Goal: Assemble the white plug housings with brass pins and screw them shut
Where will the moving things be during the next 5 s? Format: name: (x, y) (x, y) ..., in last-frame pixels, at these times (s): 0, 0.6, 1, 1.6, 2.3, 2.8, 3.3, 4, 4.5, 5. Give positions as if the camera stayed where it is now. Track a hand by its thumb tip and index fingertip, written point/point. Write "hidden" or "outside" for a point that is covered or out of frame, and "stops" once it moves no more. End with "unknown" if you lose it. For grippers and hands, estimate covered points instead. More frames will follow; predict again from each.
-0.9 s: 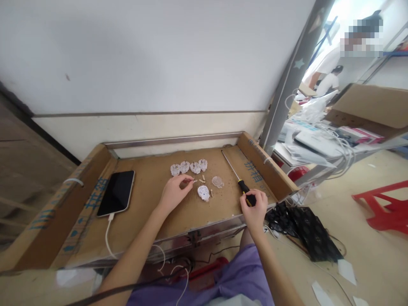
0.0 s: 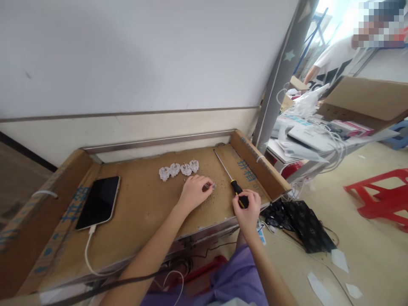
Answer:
black and yellow screwdriver: (233, 182) (233, 182) (233, 182) (233, 182) (256, 170) (240, 162) (237, 159) (222, 151) (227, 147) (225, 147)
right hand: (238, 196)/(240, 197) (238, 196)/(239, 197) (238, 196)/(239, 197) (238, 196)/(239, 196) (266, 152)/(274, 153) (252, 125)/(262, 138) (242, 123)/(251, 137) (229, 108)/(233, 127) (250, 102)/(243, 121) (245, 103)/(241, 123)

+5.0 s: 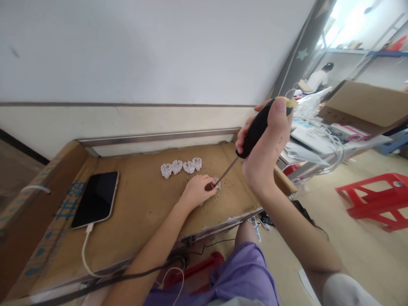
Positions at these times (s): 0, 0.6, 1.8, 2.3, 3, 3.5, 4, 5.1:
black and yellow screwdriver: (247, 146) (219, 144) (222, 141) (224, 141) (223, 143) (224, 146) (231, 144) (232, 153)
right hand: (280, 97)/(266, 121) (213, 106)/(208, 93) (210, 124)/(204, 110) (209, 128)/(205, 114) (214, 137)/(207, 117) (213, 135)/(200, 120) (216, 123)/(217, 116) (212, 117)/(227, 127)

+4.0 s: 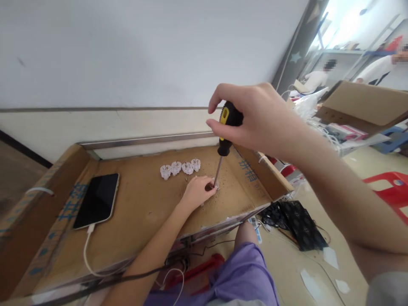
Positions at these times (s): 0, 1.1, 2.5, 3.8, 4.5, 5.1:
black and yellow screwdriver: (224, 145) (223, 154) (240, 148) (241, 147) (241, 150) (243, 146)
right hand: (210, 126)/(210, 119) (203, 122)/(218, 130) (238, 91)/(250, 116) (244, 90)/(253, 116) (243, 99)/(253, 119) (248, 95)/(257, 117)

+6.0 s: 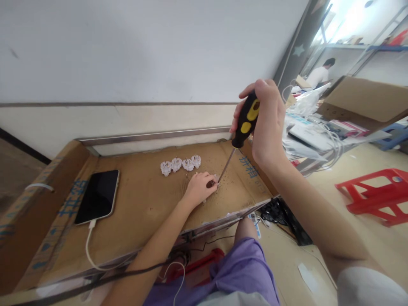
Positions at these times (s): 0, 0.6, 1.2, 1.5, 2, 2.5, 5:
black and yellow screwdriver: (238, 139) (237, 137) (231, 136) (233, 138) (234, 139) (238, 138) hidden
right hand: (257, 77)/(249, 101) (233, 107)/(231, 98) (220, 124)/(229, 107) (222, 117)/(239, 103) (227, 127)/(227, 115) (228, 125)/(233, 116) unknown

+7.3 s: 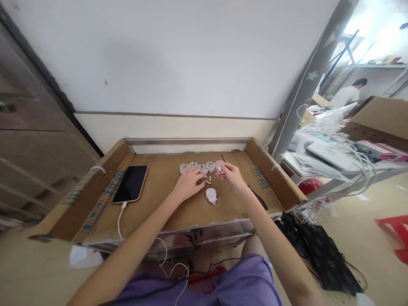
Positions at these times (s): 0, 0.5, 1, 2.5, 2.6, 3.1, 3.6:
clear plastic plug insert: (219, 168) (216, 169) (209, 172) (207, 173) (207, 172) (216, 171) (211, 171)
brass pin: (210, 178) (209, 172) (200, 165) (205, 170) (205, 170) hidden hidden
brass pin: (208, 182) (208, 182) (208, 182) hidden hidden (204, 182) (205, 172)
left hand: (205, 180)/(208, 179) (207, 174)/(209, 174) (199, 167)/(200, 165) (202, 172)/(204, 168) (203, 172)/(205, 168) (201, 180)/(203, 180) (203, 172)/(205, 171)
right hand: (217, 163)/(215, 164) (216, 164)/(216, 162) (210, 170)/(209, 167) (208, 172)/(207, 170) (208, 171)/(207, 170) (216, 166)/(215, 164) (213, 168)/(212, 166)

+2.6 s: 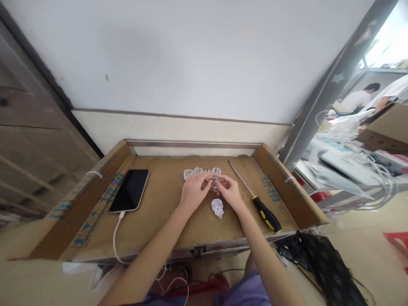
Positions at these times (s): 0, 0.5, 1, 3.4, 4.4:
clear plastic plug insert: (214, 180) (223, 178) (218, 178) (228, 175) (227, 176)
brass pin: hidden (210, 190) (212, 179) hidden hidden
left hand: (210, 180)/(212, 175) (207, 187)/(209, 188) (209, 180)/(212, 179) (201, 204)/(203, 196) (224, 207)/(222, 204)
right hand: (214, 179)/(213, 177) (224, 173)/(222, 171) (220, 175)/(219, 172) (230, 171)/(230, 169) (230, 172)/(229, 170)

